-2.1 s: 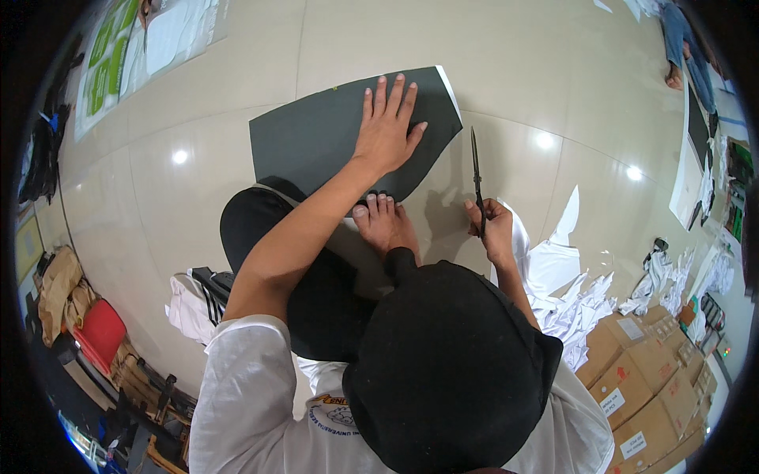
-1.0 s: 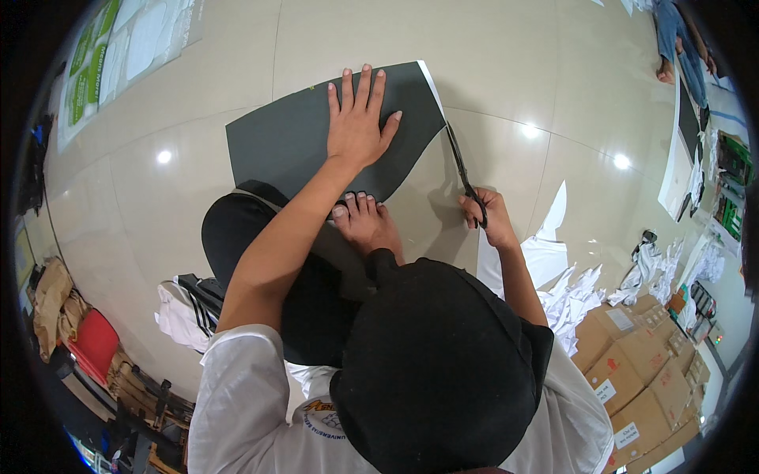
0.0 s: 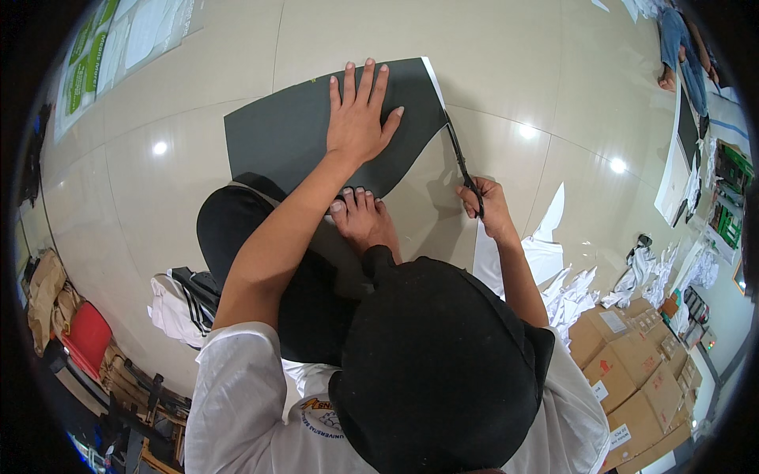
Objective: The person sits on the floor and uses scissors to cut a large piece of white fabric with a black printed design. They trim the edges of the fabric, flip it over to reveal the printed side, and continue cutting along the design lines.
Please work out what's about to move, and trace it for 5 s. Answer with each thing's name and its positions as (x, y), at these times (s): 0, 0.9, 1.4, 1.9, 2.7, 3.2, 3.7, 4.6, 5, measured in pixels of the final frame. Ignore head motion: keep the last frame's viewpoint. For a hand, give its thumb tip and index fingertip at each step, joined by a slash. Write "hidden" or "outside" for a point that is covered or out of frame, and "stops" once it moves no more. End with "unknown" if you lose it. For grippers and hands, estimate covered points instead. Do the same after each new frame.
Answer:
black tailor scissors: (463, 167) (460, 160) (460, 160) (457, 151) (454, 144) (451, 132) (449, 125) (445, 117) (444, 112)
right hand: (458, 188)/(467, 198) (455, 181)/(464, 191) (455, 182)/(464, 192) (449, 172)/(458, 182) (446, 163)/(454, 174) (444, 154)/(453, 166) (441, 146)/(451, 158) (437, 137)/(447, 148) (435, 129)/(447, 143)

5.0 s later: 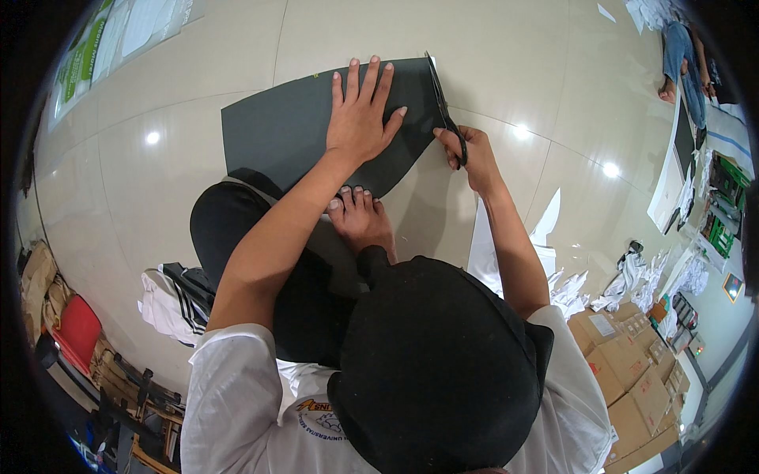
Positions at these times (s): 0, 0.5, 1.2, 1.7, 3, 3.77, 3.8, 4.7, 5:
black tailor scissors: (445, 113) (444, 107) (438, 41) (540, 230) (451, 209) (450, 204) (450, 204) hidden hidden
small dark grey fabric panel: (328, 126) (328, 126) (334, 128) (351, 116) (430, 140) (617, 296) stops
large white and black PLAYCE printed fabric: (176, 302) (176, 302) (176, 302) (176, 302) (176, 302) (176, 302) (176, 302) (180, 323) (180, 395)
thin white fabric strip: (436, 71) (438, 73) (441, 75) (534, 238) hidden hidden hidden hidden hidden
right hand: (437, 130)/(447, 145) (436, 125)/(447, 140) (444, 72)/(458, 70) (524, 241)/(535, 246) (450, 244)/(456, 239) (602, 265)/(603, 260) (593, 257)/(596, 252) (349, 167)/(358, 150) (353, 158)/(377, 141)

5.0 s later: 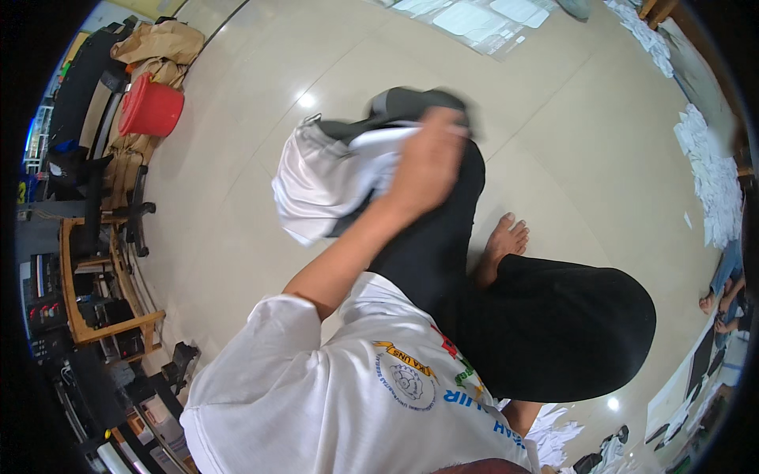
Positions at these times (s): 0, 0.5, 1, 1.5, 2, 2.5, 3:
large white and black PLAYCE printed fabric: (353, 164) (477, 165) (601, 187) (647, 143) (679, 191) (675, 217) (681, 224)
left hand: (438, 142)/(437, 132) (517, 210)/(528, 178) (434, 100)/(438, 88) outside unknown
right hand: (502, 215)/(517, 221) (587, 208)/(586, 197) (697, 217)/(713, 205) unknown

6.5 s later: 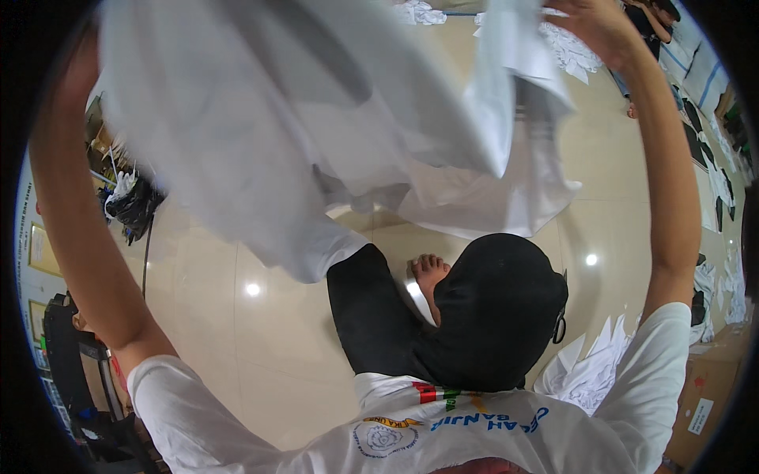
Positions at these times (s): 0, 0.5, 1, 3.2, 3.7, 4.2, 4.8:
large white and black PLAYCE printed fabric: (356, 124) (445, 73) (436, 98) (450, 98) (427, 106) (404, 116) (420, 178)

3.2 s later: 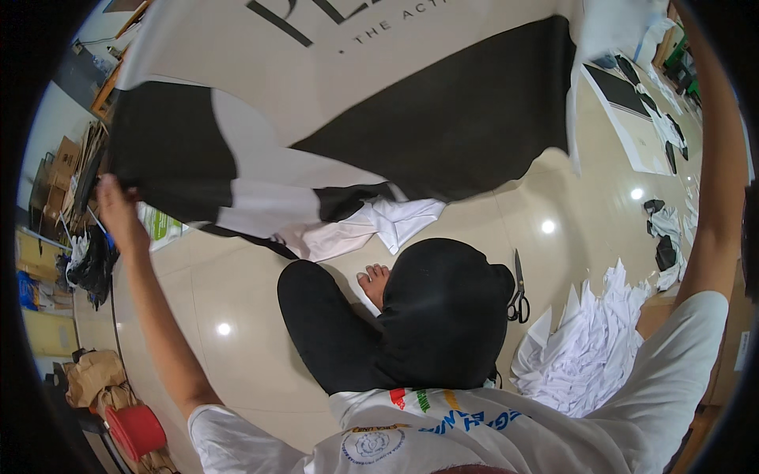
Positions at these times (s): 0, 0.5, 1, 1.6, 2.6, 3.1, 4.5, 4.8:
large white and black PLAYCE printed fabric: (356, 113) (334, 126) (314, 140) (342, 198) (337, 217) (329, 214) (351, 181) (377, 202)

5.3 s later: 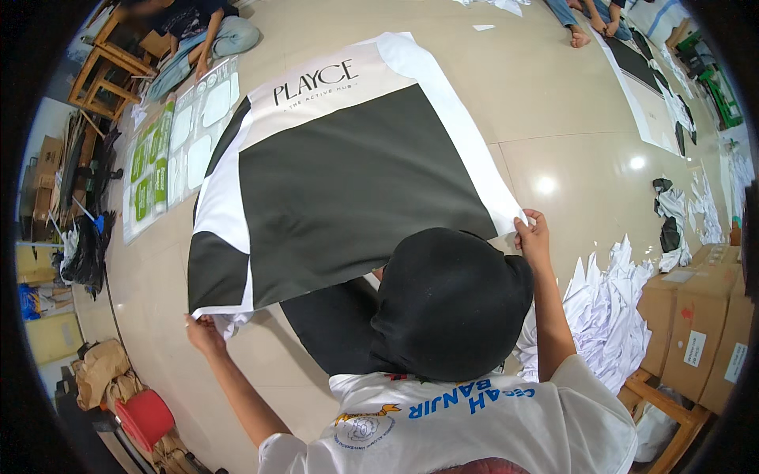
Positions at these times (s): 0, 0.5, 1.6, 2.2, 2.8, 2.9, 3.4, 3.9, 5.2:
large white and black PLAYCE printed fabric: (350, 166) (338, 182) (342, 174) (347, 176) stops
left hand: (184, 313)/(193, 311) (233, 319)/(224, 307) (185, 241)/(184, 245) (254, 253)/(245, 242) (269, 274)/(265, 266) (269, 276)/(265, 267) (262, 276)/(257, 265) (262, 277)/(256, 265) (384, 176)/(363, 157)
right hand: (515, 218)/(522, 212) (504, 251)/(501, 236) (456, 128)/(467, 135) (463, 157)/(476, 151) (477, 182)/(488, 174) (476, 183)/(487, 174) (480, 194)/(489, 184) (480, 200)/(488, 190) (437, 215)/(448, 187)

